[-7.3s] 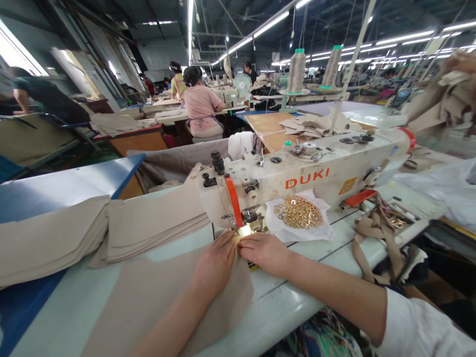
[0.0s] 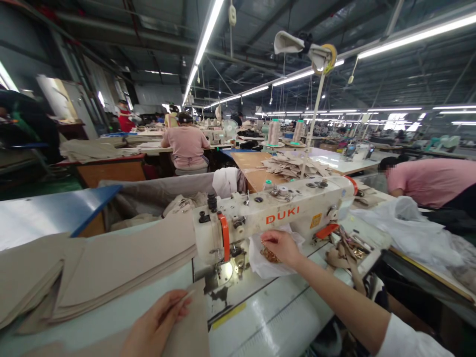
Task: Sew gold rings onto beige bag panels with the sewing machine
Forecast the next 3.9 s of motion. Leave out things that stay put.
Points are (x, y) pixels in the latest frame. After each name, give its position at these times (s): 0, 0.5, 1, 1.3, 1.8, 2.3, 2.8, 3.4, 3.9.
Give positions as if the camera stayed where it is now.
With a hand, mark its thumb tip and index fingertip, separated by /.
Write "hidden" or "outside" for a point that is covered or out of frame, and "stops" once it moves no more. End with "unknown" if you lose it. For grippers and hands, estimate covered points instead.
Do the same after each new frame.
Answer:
small gold ring: (262, 243) (237, 276) (199, 312) (200, 316) (193, 327) (194, 316) (186, 340) (190, 332) (196, 324)
short beige fabric strip: (186, 297) (187, 310) (194, 316) (195, 319) (192, 327) (187, 318) (185, 340) (194, 329) (197, 323)
left hand: (183, 303)/(186, 298) (187, 311)/(192, 315) (191, 318)/(198, 322) (193, 319)/(197, 324) (193, 323)/(190, 324) (182, 310)/(191, 315) (197, 337)/(185, 341) (193, 336)/(183, 340) (197, 324)/(188, 325)
right hand: (259, 241)/(257, 241) (242, 281)/(243, 276) (199, 314)/(206, 312) (199, 312)/(206, 315) (195, 320)/(201, 316) (193, 314)/(198, 313) (184, 344)/(193, 332) (207, 330)/(201, 338) (206, 320)/(203, 330)

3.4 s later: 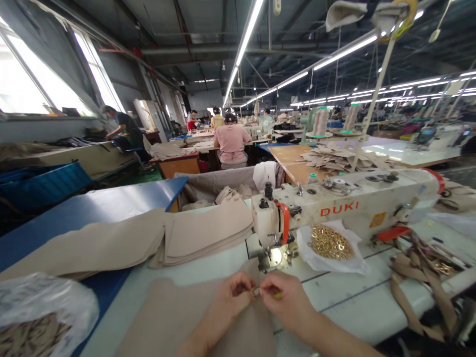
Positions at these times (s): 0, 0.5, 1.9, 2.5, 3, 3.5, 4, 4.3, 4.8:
small gold ring: (254, 293) (257, 288) (256, 279) hidden hidden hidden hidden hidden hidden
short beige fabric strip: (256, 292) (258, 288) (261, 276) hidden hidden hidden hidden hidden hidden
left hand: (256, 296)/(249, 297) (258, 288)/(251, 287) (260, 289)/(257, 274) (263, 279)/(266, 288) stops
right hand: (266, 295)/(262, 300) (265, 287)/(263, 294) (265, 280)/(265, 285) (264, 279)/(266, 283) (281, 287)/(277, 294) (269, 305)/(270, 303) (271, 308)/(269, 306) stops

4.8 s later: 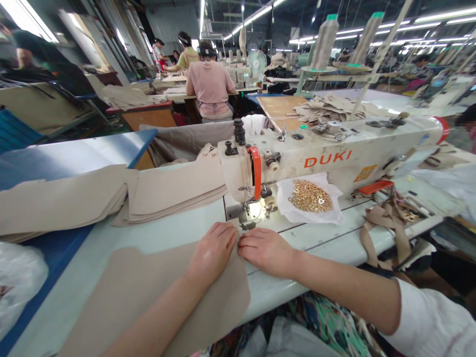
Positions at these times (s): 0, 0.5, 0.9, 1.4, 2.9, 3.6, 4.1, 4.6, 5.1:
beige bag panel: (164, 294) (159, 299) (160, 299) (188, 264) (184, 268) (187, 256) (185, 255) (178, 265) (154, 314)
left hand: (237, 233)/(240, 239) (234, 236)/(240, 238) (235, 236)/(241, 237) (248, 217)/(253, 220) (246, 221)/(249, 214) (245, 221)/(248, 214) (246, 219)/(249, 212) (242, 222)/(246, 215) (230, 316)/(232, 265)
right hand: (241, 255)/(241, 256) (240, 247)/(239, 244) (241, 247)/(241, 245) (252, 227)/(252, 227) (252, 233)/(251, 231) (251, 229)/(252, 228) (251, 228)/(251, 228) (250, 232)/(250, 232) (241, 254)/(235, 252)

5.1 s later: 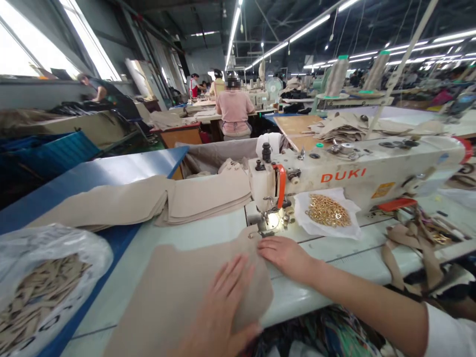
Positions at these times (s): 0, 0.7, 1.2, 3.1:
beige bag panel: (195, 296) (204, 176) (204, 190) (204, 190)
left hand: (253, 313)/(256, 264) (211, 188)/(217, 181) (185, 202)/(179, 188) (64, 274)/(73, 267)
right hand: (262, 257)/(257, 255) (262, 249)/(254, 251) (261, 250)/(252, 253) (239, 280)/(236, 281)

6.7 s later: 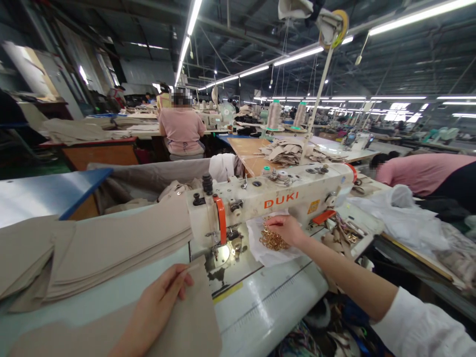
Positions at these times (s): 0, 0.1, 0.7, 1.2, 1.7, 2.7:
small gold ring: hidden (267, 227) (244, 260) (226, 275) (208, 282) hidden
short beige fabric strip: (190, 269) (190, 269) (193, 278) (200, 283) (202, 285) (202, 292)
left hand: (188, 272)/(190, 279) (188, 273)/(191, 278) (189, 282)/(197, 278) (193, 287)/(204, 284) (194, 288)/(204, 287) (199, 294)/(200, 302)
right hand: (266, 228)/(264, 228) (265, 230)/(265, 229) (245, 255)/(248, 252) (226, 276)/(230, 268) (209, 280)/(211, 279) (232, 288)/(225, 286)

